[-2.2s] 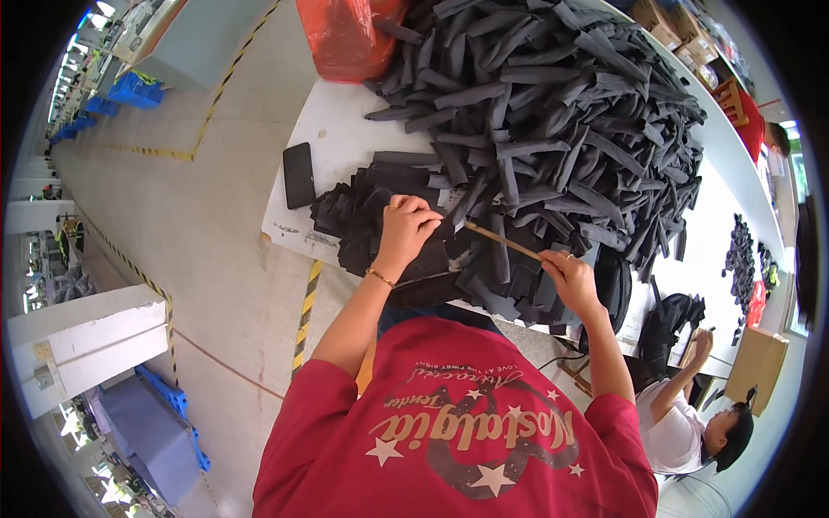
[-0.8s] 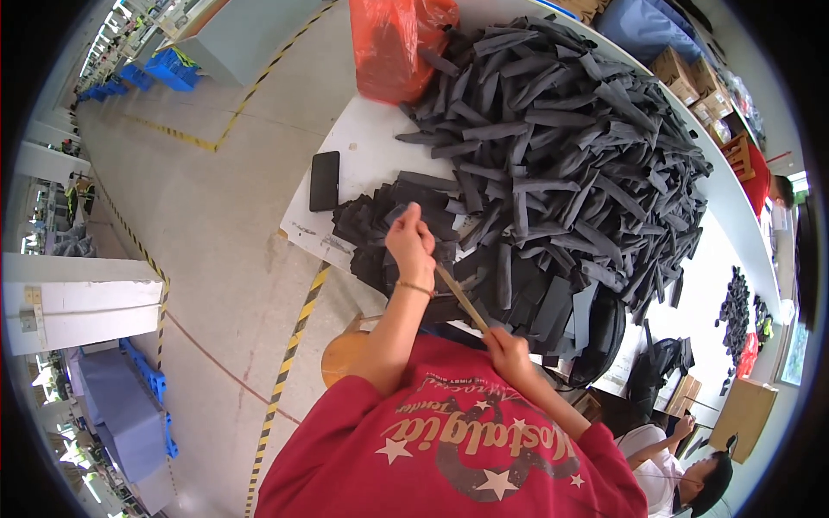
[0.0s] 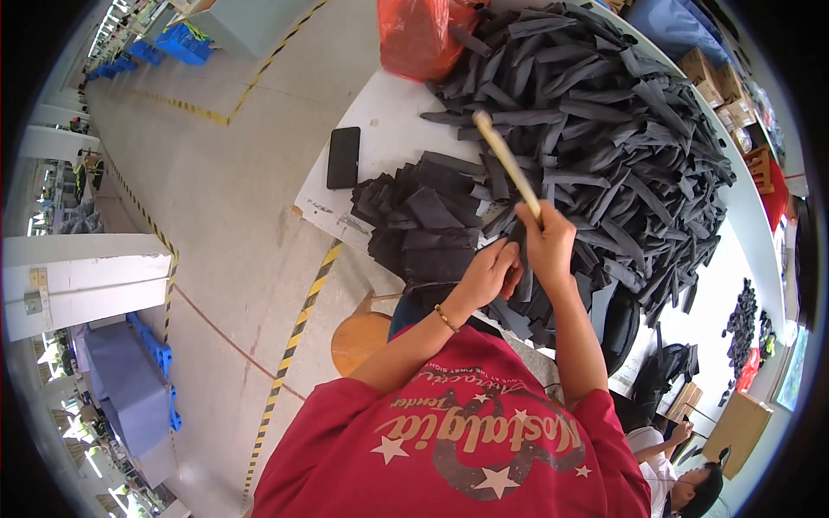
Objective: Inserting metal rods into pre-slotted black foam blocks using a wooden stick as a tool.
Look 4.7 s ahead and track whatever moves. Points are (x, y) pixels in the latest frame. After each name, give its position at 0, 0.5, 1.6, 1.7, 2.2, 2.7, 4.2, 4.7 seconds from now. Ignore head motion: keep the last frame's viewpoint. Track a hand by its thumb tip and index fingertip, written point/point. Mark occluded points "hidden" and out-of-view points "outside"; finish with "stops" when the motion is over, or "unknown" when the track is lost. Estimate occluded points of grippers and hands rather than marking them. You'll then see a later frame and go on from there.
wooden stick: (510, 168) (606, 74) (522, 263) (526, 260) (519, 261) (468, 233) (557, 204) (559, 182)
dark gray fabric sleeve: (517, 253) (605, 147) hidden hidden hidden hidden hidden hidden
dark gray fabric sleeve: hidden hidden (459, 229) (458, 229) (508, 248) (475, 247) (527, 231) (538, 224)
left hand: (515, 249)/(515, 269) (464, 257)/(462, 251) (472, 244)/(473, 239) (469, 238)/(470, 234) (509, 260)/(509, 248) (465, 217)/(475, 220) (517, 222)/(517, 229) (545, 237)/(539, 214)
right hand: (524, 205)/(532, 210) (599, 126)/(610, 119) (551, 289)/(551, 278) (557, 287)/(557, 277) (522, 279)/(521, 262) (483, 273)/(488, 269) (555, 244)/(559, 243) (547, 223)/(550, 220)

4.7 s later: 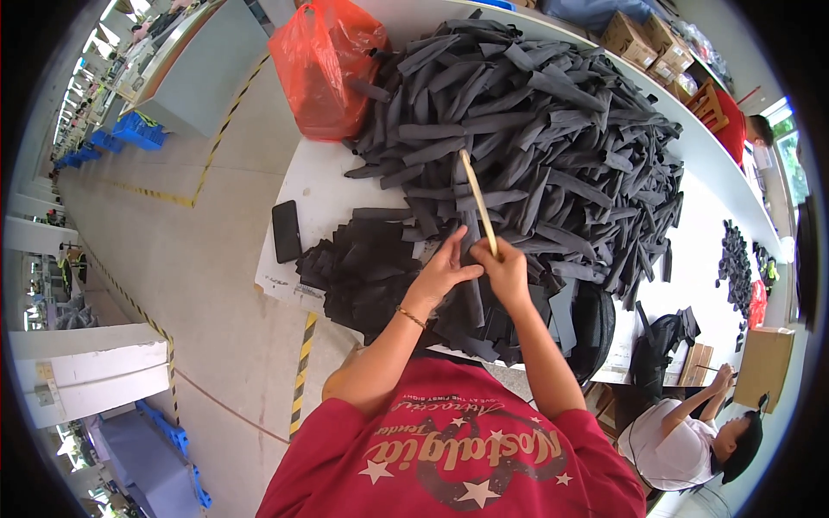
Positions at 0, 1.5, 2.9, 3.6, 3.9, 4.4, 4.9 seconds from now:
wooden stick: (481, 205) (471, 295) (422, 326) (432, 248) (598, 206) (522, 238) (459, 298)
dark gray fabric sleeve: hidden (398, 306) (387, 298) (446, 295) (519, 274) hidden hidden
left hand: (477, 263)/(469, 241) (412, 315)/(408, 309) (369, 265)/(380, 271) (451, 287)/(450, 285) (497, 312)/(494, 328) (409, 311)/(402, 308) (397, 308)/(393, 306)
right hand: (477, 248)/(481, 244) (508, 309)/(509, 302) (445, 349)/(448, 349) (455, 273)/(462, 279) (571, 216)/(562, 223) (535, 275)/(542, 264) (500, 305)/(497, 298)

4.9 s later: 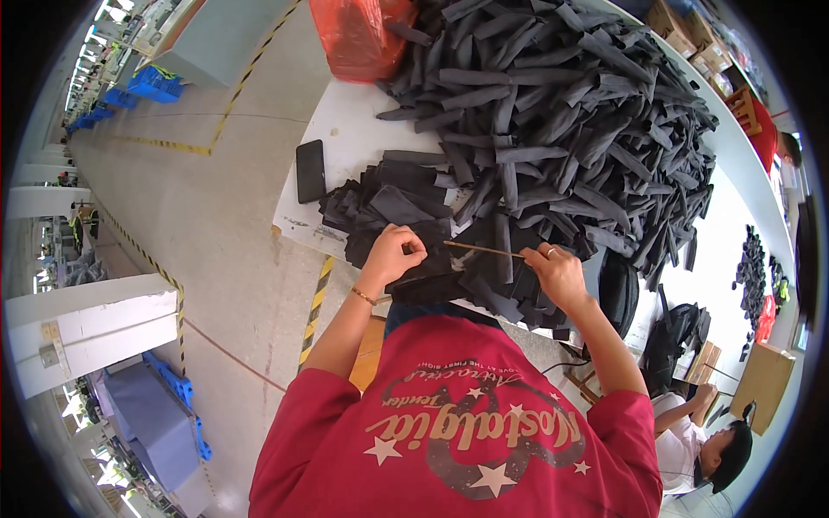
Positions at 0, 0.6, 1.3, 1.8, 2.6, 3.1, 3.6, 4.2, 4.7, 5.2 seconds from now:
wooden stick: (490, 250) (482, 260) (422, 229) (476, 295) (564, 74) (506, 195) (486, 252) (428, 248) (453, 277) (469, 278)
dark gray fabric sleeve: (417, 247) (419, 257) (427, 239) (415, 249) (492, 191) hidden hidden hidden hidden hidden
dark gray fabric sleeve: hidden hidden hidden hidden hidden hidden (415, 248) (433, 257) (430, 255) (455, 255)
left hand: (423, 255)/(420, 253) (429, 260)/(427, 257) (415, 226)/(427, 225) (368, 198)/(384, 207) (481, 253)/(484, 267) (430, 252)/(425, 250) (424, 252)/(421, 249) (415, 229)/(426, 224) (414, 212)/(425, 214) (436, 218)/(454, 225)
right hand: (532, 262)/(529, 254) (517, 267)/(509, 256) (452, 267)/(452, 264) (498, 325)/(507, 319) (531, 116)/(531, 125) (551, 220)/(548, 208) (532, 261)/(524, 250) (464, 282)/(454, 267) (472, 300)/(474, 298) (488, 302)/(487, 301)

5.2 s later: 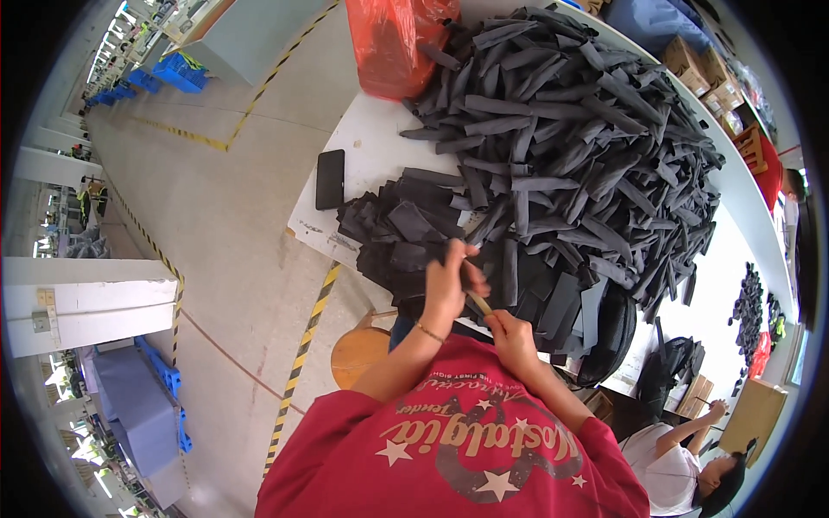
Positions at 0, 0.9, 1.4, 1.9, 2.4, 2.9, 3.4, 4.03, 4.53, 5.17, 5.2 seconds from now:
wooden stick: (474, 297) (491, 233) (621, 157) (528, 236) (496, 279) (496, 278) (436, 262) (466, 338) (510, 258) (396, 134) (397, 138)
dark gray fabric sleeve: (464, 273) (474, 267) (536, 241) hidden hidden hidden hidden hidden hidden hidden hidden
dark gray fabric sleeve: hidden hidden (424, 253) (426, 259) (435, 255) (430, 255) (442, 273) (354, 209) (416, 156) (422, 133) (422, 135)
left hand: (449, 235)/(465, 244) (436, 222)/(451, 233) (513, 280)/(510, 301) (442, 269)/(440, 267) (443, 263)/(442, 260) (438, 259)/(437, 256) (431, 248)/(436, 245) (335, 197)/(355, 203) (427, 247)/(433, 257) (384, 227)/(384, 229) (378, 225)/(378, 227)
right hand: (491, 320)/(490, 319) (488, 274)/(495, 271) (579, 192)/(576, 199) (566, 266)/(562, 258) (533, 296)/(530, 287) (532, 294)/(530, 285) (462, 293)/(461, 283) (496, 355)/(500, 356) (516, 294)/(521, 294) (424, 145)/(429, 144) (422, 147)/(428, 146)

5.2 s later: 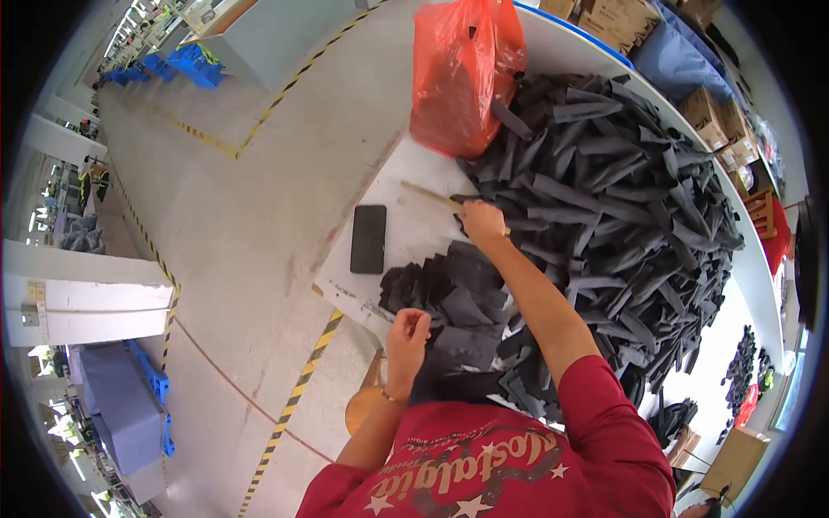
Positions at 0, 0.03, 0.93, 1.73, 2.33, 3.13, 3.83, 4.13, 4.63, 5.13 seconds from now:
wooden stick: (434, 197) (435, 201) (484, 182) (605, 203) (763, 226) (533, 362) (532, 367) (510, 348) (502, 367) (536, 384)
dark gray fabric sleeve: (464, 201) (463, 203) (470, 244) (520, 275) (709, 220) hidden hidden hidden hidden hidden
dark gray fabric sleeve: hidden hidden hidden hidden hidden (467, 337) (487, 339) (506, 340) (504, 354) (502, 343)
left hand: (427, 315)/(427, 316) (421, 311)/(421, 312) (479, 242)/(475, 260) (520, 244)/(521, 243) (522, 339)/(512, 351) (480, 348)/(482, 337) (499, 346)/(501, 343) (516, 350)/(510, 332) (504, 323)/(504, 327) (492, 302)/(498, 307)
right hand: (463, 213)/(469, 212) (462, 215)/(467, 214) (478, 231)/(478, 231) (552, 248)/(542, 254) (724, 208)/(717, 215) (555, 388)/(555, 385) (553, 386)/(554, 379) (525, 376)/(525, 364) (506, 386)/(508, 385) (540, 408)/(553, 400)

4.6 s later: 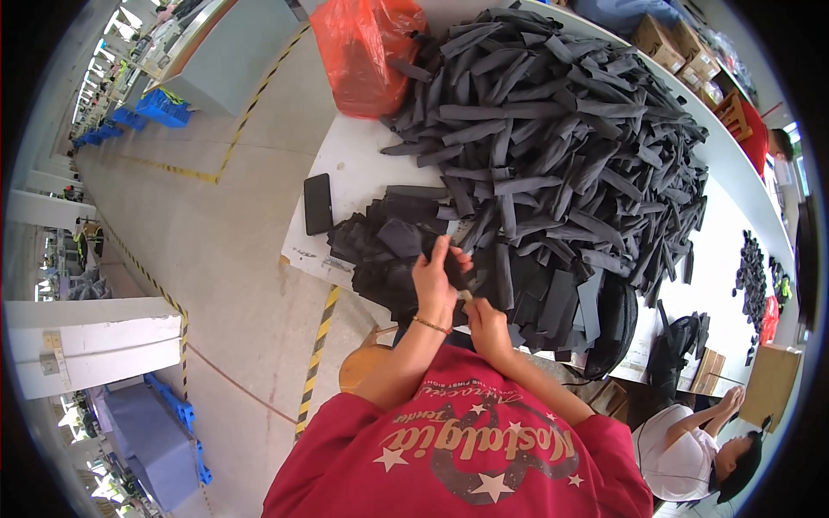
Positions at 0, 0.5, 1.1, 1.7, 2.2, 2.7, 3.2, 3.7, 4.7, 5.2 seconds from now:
wooden stick: (462, 290) (493, 296) (628, 179) (511, 270) (488, 284) (438, 264) (475, 309) (480, 229) (535, 233) (491, 291)
dark gray fabric sleeve: (453, 271) (452, 262) (542, 255) hidden hidden hidden hidden hidden hidden hidden
dark gray fabric sleeve: hidden hidden hidden (424, 278) (428, 271) (447, 274) (435, 265) (466, 270) hidden hidden
left hand: (443, 238)/(448, 244) (430, 221)/(439, 227) (519, 297)/(515, 312) (432, 283)/(431, 280) (440, 277)/(439, 272) (434, 251)/(442, 250) (405, 220)/(414, 229) (432, 220)/(443, 230) (436, 293)/(435, 288) (442, 282)/(442, 276)
right hand: (470, 310)/(473, 309) (504, 322)/(517, 313) (589, 211)/(585, 218) (551, 287)/(550, 279) (525, 296)/(521, 287) (465, 295)/(464, 285) (498, 339)/(501, 340) (481, 272)/(488, 267) (565, 263)/(564, 256) (517, 301)/(514, 291)

